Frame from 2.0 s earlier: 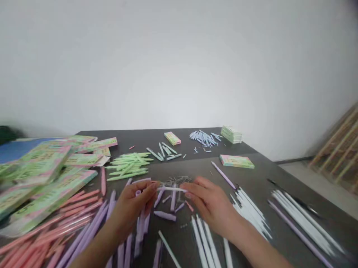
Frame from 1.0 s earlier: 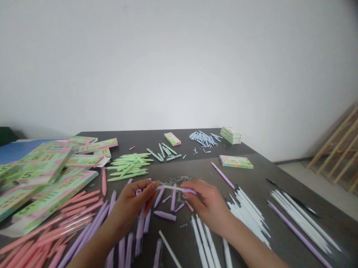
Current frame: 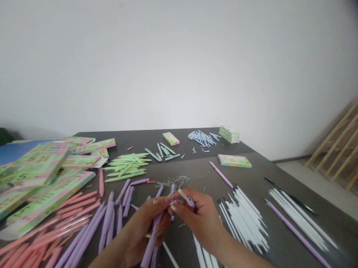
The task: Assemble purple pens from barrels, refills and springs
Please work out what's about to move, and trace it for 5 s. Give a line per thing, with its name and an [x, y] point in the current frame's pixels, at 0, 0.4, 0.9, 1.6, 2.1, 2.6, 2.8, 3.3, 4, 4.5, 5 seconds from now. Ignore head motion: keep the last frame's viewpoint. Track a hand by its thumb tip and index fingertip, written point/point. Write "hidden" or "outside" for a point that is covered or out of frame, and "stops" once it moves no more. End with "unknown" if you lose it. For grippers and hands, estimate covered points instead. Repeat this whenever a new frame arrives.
purple pen front barrel with white refill: [190, 202] [190, 203] [198, 214] [192, 208] [189, 197] [184, 207] [184, 206] [185, 199] [185, 191] [178, 193] [173, 194]
purple pen rear barrel with clip: [152, 240] [153, 240] [164, 204] [170, 202] [165, 202] [154, 194] [156, 194] [163, 193] [159, 188] [154, 186] [153, 186]
purple tapered front barrel: hidden hidden [152, 213] [160, 223] [157, 218] [148, 209] [148, 209] [151, 209] [142, 203] [135, 191] [136, 191]
left hand: [169, 196]/[169, 219] [170, 197]/[172, 214] [162, 194]/[164, 191] [167, 202]/[168, 192] [164, 196]/[166, 189] [153, 190]/[155, 178] [152, 189]/[153, 178] [159, 188]/[155, 177] [155, 184]/[155, 185] [151, 179]/[149, 187] [151, 179]/[148, 190]
right hand: [173, 206]/[171, 205] [175, 204]/[170, 205] [177, 209]/[175, 210] [177, 207]/[173, 204] [181, 205]/[179, 201] [184, 210]/[173, 203] [184, 209]/[173, 202] [189, 202]/[181, 194] [185, 195]/[182, 185] [182, 185]/[180, 200] [179, 189]/[179, 192]

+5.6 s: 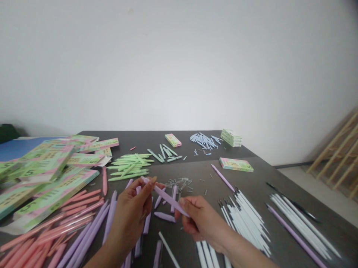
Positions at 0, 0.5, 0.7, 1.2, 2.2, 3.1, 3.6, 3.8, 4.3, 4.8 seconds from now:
purple pen front barrel with white refill: [177, 206] [170, 206] [170, 213] [171, 221] [173, 219] [209, 182] [231, 179] [231, 180] [228, 179] [224, 177]
purple pen rear barrel with clip: [156, 189] [153, 189] [152, 189] [151, 198] [155, 193] [195, 165] [222, 168] [221, 169] [219, 168] [216, 166]
purple tapered front barrel: [139, 191] [138, 191] [138, 191] [148, 204] hidden hidden [144, 194] [145, 196] [140, 192] [156, 193]
left hand: [156, 180]/[158, 188] [154, 180]/[158, 187] [154, 179]/[157, 188] [147, 176]/[155, 195] unknown
right hand: [180, 196]/[177, 218] [172, 209]/[177, 224] [173, 213]/[175, 230] [170, 214]/[168, 236] [170, 220]/[171, 241] [204, 182]/[204, 184] [226, 173]/[227, 171] [226, 173]/[227, 171] unknown

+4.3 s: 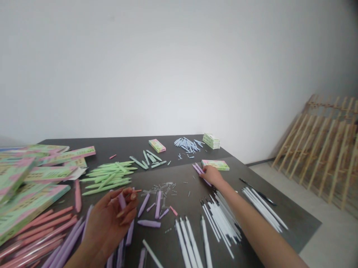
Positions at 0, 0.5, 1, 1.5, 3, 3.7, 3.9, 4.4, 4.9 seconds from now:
purple tapered front barrel: [123, 202] [140, 201] [130, 204] [132, 208] [134, 197] [139, 204] [141, 206] [144, 208] [140, 206]
white pen refill: [153, 255] [153, 255] [153, 255] [153, 255] [144, 224] [120, 241] [120, 241] [133, 230] [133, 231]
small purple clicker piece: hidden hidden outside outside outside [157, 245] [157, 237] [159, 220] [162, 210]
left hand: [128, 194]/[130, 194] [135, 192]/[140, 189] [138, 189]/[140, 192] [140, 197]/[135, 209] [146, 192]/[143, 207] [152, 194]/[144, 213] [157, 201]/[143, 221] [163, 206]/[161, 214] [162, 203]/[160, 212]

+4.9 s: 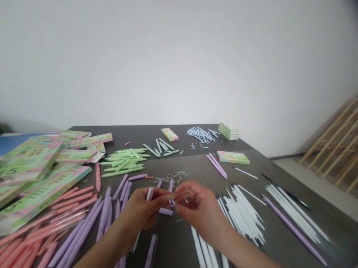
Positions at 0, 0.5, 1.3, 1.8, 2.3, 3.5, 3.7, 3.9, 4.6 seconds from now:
purple tapered front barrel: [151, 194] [152, 194] [153, 194] [158, 197] [150, 195] [151, 201] [152, 202] [151, 201] [144, 197]
white pen refill: [141, 224] [141, 223] [145, 223] [149, 225] [145, 220] [145, 205] [145, 205] [144, 204] [137, 205]
small purple clicker piece: [173, 203] [176, 199] [176, 197] [177, 200] [173, 196] [174, 200] [175, 200] [174, 199] [182, 205]
left hand: [174, 193]/[171, 201] [174, 193]/[168, 209] [173, 191]/[171, 208] [177, 192]/[175, 193] [171, 187]/[169, 196] [172, 194]/[170, 207] stops
right hand: [176, 207]/[175, 197] [182, 202]/[174, 201] [184, 200]/[177, 196] [183, 206]/[169, 191] [181, 198]/[175, 199] [179, 198]/[177, 205] [179, 198]/[177, 205] [178, 198]/[176, 204] [187, 204]/[182, 207]

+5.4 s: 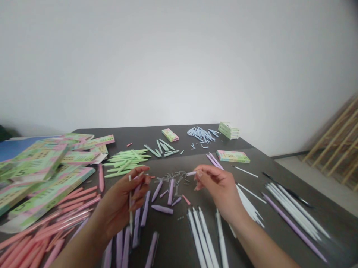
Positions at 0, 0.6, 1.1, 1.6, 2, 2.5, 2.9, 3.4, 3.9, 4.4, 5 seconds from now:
purple tapered front barrel: [138, 191] [147, 195] [154, 197] [149, 206] [148, 207] [150, 209] [151, 208] [148, 204] [146, 203] [145, 200] [146, 203]
white pen refill: [131, 205] [140, 203] [147, 201] [148, 227] [151, 230] [150, 227] [150, 222] [150, 228] [149, 226] [146, 222] [147, 223]
purple pen rear barrel with clip: [152, 249] [157, 248] [159, 215] [162, 196] [164, 194] [168, 192] [167, 194] [165, 188] [162, 187] [161, 185] [161, 188]
small purple clicker piece: [191, 173] [182, 187] [183, 187] [172, 207] [175, 202] [176, 193] hidden hidden hidden hidden hidden
left hand: [147, 176]/[149, 174] [154, 257]/[156, 250] [168, 205]/[168, 195] [161, 187]/[159, 192] [160, 186]/[156, 194] [159, 189]/[158, 195] [159, 190]/[159, 195] [158, 190]/[159, 188] [156, 188]/[157, 188] [155, 186]/[153, 186] [156, 184]/[159, 187]
right hand: [197, 173]/[194, 175] [187, 185]/[185, 191] [188, 184]/[185, 192] [179, 214]/[170, 211] [182, 208]/[174, 205] [182, 200]/[172, 191] [176, 203]/[169, 191] [200, 177]/[193, 176] [213, 182]/[202, 177] [212, 172]/[206, 170] [149, 242]/[141, 239]

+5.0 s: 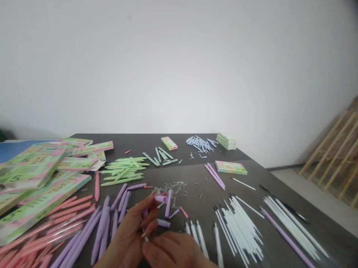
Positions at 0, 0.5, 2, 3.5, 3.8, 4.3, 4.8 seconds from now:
purple tapered front barrel: [145, 215] [145, 213] [149, 216] [145, 215] [146, 216] [149, 219] [152, 222]
white pen refill: [145, 237] [186, 213] [175, 213] [163, 200] [165, 202] [168, 204] [173, 211]
purple pen rear barrel with clip: [161, 199] [159, 198] [164, 205] [150, 197] [151, 197] [154, 200] [158, 203]
left hand: [155, 195]/[159, 198] [153, 193]/[155, 196] [160, 196]/[164, 200] [155, 196]/[155, 199] [157, 196]/[159, 199] [160, 198]/[161, 205] [163, 201]/[163, 209]
right hand: [147, 258]/[139, 255] [207, 228]/[202, 219] [182, 223]/[176, 215] [184, 211]/[177, 209] [183, 214]/[175, 208] [179, 213]/[172, 207] [173, 215]/[165, 209]

